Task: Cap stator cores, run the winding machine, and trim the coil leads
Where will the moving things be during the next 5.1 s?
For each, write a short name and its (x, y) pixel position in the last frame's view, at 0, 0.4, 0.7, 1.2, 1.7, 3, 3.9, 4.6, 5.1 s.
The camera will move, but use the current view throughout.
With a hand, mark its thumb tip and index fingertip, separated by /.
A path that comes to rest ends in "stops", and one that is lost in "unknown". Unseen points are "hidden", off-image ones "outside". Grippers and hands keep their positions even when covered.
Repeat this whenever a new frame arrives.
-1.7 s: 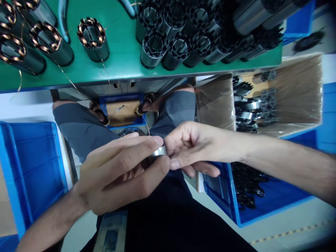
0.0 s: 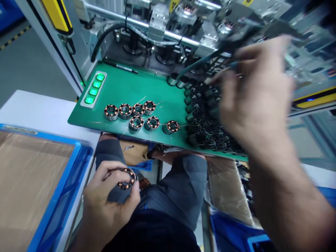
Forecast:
copper-wound stator: (126, 179) (148, 181) (167, 185) (166, 192) (144, 173) (142, 170) (9, 144) (13, 138) (13, 138)
copper-wound stator: (111, 113) (111, 113) (111, 113) (111, 113) (111, 113) (111, 113) (111, 113) (111, 113) (151, 168)
blue-handled wire cutters: (231, 67) (216, 198) (189, 197) (188, 200) (164, 186) (163, 175) (151, 186) (152, 179) (180, 195)
left hand: (129, 178)/(132, 182) (157, 178)/(153, 184) (174, 184)/(173, 187) (173, 189)/(170, 194) (148, 172)/(145, 174) (144, 168)/(140, 171) (22, 142)/(12, 142) (102, 124)/(94, 114) (162, 167)/(158, 169)
right hand: (222, 81)/(205, 72) (198, 204)/(193, 194) (189, 209)/(177, 183) (188, 208)/(174, 184) (161, 186)/(153, 168) (160, 182)/(156, 164) (151, 191)/(147, 184) (152, 182)/(147, 174) (175, 198)/(165, 181)

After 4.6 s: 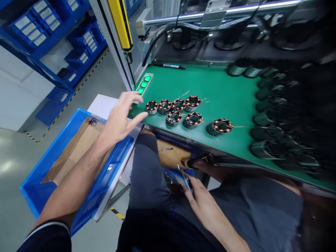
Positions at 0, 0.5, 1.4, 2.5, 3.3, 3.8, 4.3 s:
copper-wound stator: (152, 108) (183, 160) (184, 177) (163, 160) (95, 125) (99, 124) (99, 124)
copper-wound stator: (165, 107) (165, 107) (165, 107) (165, 107) (165, 107) (165, 107) (173, 126)
blue-handled wire cutters: (186, 182) (218, 208) (218, 193) (204, 185) (200, 180) (198, 178) (211, 201)
left hand: (142, 114)/(137, 107) (192, 161)/(186, 161) (200, 185)/(189, 183) (166, 157)/(160, 160) (99, 124)/(95, 125) (157, 113)/(158, 108) (186, 142)/(176, 135)
right hand: (186, 185)/(181, 175) (210, 208)/(200, 184) (212, 203)/(199, 179) (199, 190)/(193, 171) unknown

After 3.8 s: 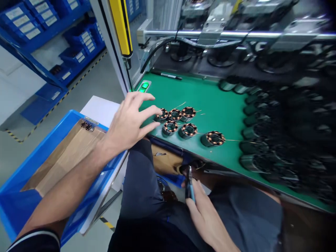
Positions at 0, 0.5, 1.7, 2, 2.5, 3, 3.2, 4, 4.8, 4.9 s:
copper-wound stator: (162, 115) (169, 138) (183, 182) (197, 186) (203, 188) (95, 137) (90, 138) (96, 128) stops
copper-wound stator: (170, 128) (170, 128) (170, 128) (170, 128) (170, 128) (170, 128) (170, 128) (170, 128) (193, 192) (194, 194)
blue-handled wire cutters: (190, 185) (204, 212) (207, 202) (206, 208) (211, 208) (187, 188) (183, 186) (177, 188) (223, 223) (222, 223)
left hand: (154, 121)/(156, 116) (185, 155)/(175, 148) (191, 191)/(183, 188) (209, 190)/(199, 189) (220, 197)/(206, 191) (102, 142)/(97, 141) (98, 136)/(92, 137) (157, 131)/(155, 124) (211, 201)/(199, 197) (212, 205)/(198, 199)
right hand: (187, 195)/(184, 178) (198, 213)/(189, 195) (202, 211)/(194, 180) (200, 205)/(199, 185) (202, 204)/(204, 183) (180, 196)/(186, 174) (177, 194)/(181, 174) (173, 198)/(171, 177) (212, 226)/(204, 195) (211, 226)/(202, 194)

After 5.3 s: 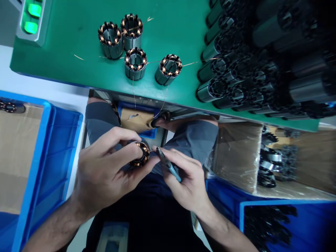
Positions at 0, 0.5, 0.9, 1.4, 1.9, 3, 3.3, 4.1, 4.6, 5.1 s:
copper-wound stator: (139, 154) (137, 139) (145, 139) (147, 138) outside (21, 110) stops
copper-wound stator: (135, 64) (135, 64) (135, 64) (135, 64) (135, 64) (130, 67) (143, 131) (135, 150) (135, 136) (149, 136)
blue-handled wire cutters: (168, 164) (157, 155) (160, 153) (162, 152) (149, 143) (149, 144) (170, 156) (165, 160) (154, 152) (160, 152)
left hand: (154, 154)/(142, 158) (145, 142)/(142, 142) (159, 145)/(150, 144) (156, 137)/(149, 141) (10, 130)/(1, 129) (135, 74)/(130, 70) (149, 126)/(147, 129) (147, 147)/(136, 152) (142, 140)/(138, 141) (158, 142)/(150, 140)
right hand: (164, 168)/(147, 151) (154, 158)/(147, 136) (155, 153)/(150, 136) (154, 153)/(149, 135) (146, 149)/(148, 129) (149, 153)/(144, 147) (165, 162)/(156, 147) (161, 166)/(144, 148) (152, 158)/(145, 135) (153, 155)/(150, 137)

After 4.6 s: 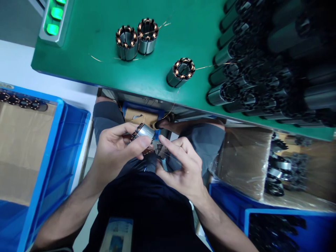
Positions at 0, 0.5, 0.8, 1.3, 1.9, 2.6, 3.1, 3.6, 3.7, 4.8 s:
copper-wound stator: (144, 135) (158, 135) (120, 123) (47, 117) (44, 113) (40, 107) stops
copper-wound stator: (127, 43) (127, 43) (127, 43) (127, 43) (127, 43) (110, 38) (138, 129) (144, 146) (145, 147) (155, 134)
blue-handled wire cutters: (162, 152) (168, 152) (162, 140) (150, 143) (151, 144) (156, 155) (174, 155) (172, 160) (174, 160) (165, 151)
left hand: (153, 139)/(148, 140) (168, 142)/(159, 140) (123, 123)/(120, 126) (51, 118)/(47, 120) (11, 70)/(10, 72) (124, 52)/(118, 37) (148, 128)/(142, 131) (158, 148)/(148, 154) (161, 152)/(151, 156) (163, 130)/(156, 138)
right hand: (159, 158)/(155, 134) (160, 155)/(159, 136) (156, 148)/(154, 128) (148, 150)/(148, 133) (150, 151)/(146, 136) (155, 162)/(147, 144) (169, 163)/(159, 141) (167, 170)/(156, 145) (168, 171)/(156, 145) (161, 154)/(161, 134)

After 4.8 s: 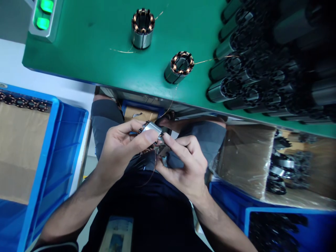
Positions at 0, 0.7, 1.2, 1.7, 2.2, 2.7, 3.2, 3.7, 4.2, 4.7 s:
copper-wound stator: (151, 133) (154, 134) (118, 125) (45, 121) (42, 109) stops
copper-wound stator: (180, 67) (180, 67) (180, 67) (180, 67) (180, 67) (175, 67) (156, 147) (145, 152) (143, 135) (155, 136)
blue-handled wire cutters: (163, 150) (167, 150) (161, 139) (161, 142) (162, 146) (162, 149) (185, 164) (176, 163) (159, 157) (166, 153)
left hand: (160, 129)/(153, 137) (162, 132)/(157, 138) (120, 118)/(118, 125) (49, 123)/(47, 123) (33, 109)/(27, 109) (183, 80)/(177, 76) (174, 150)/(160, 149) (161, 153)/(147, 156) (148, 140)/(142, 141) (160, 141)/(154, 141)
right hand: (159, 153)/(158, 133) (159, 152)/(164, 130) (156, 147)/(154, 127) unknown

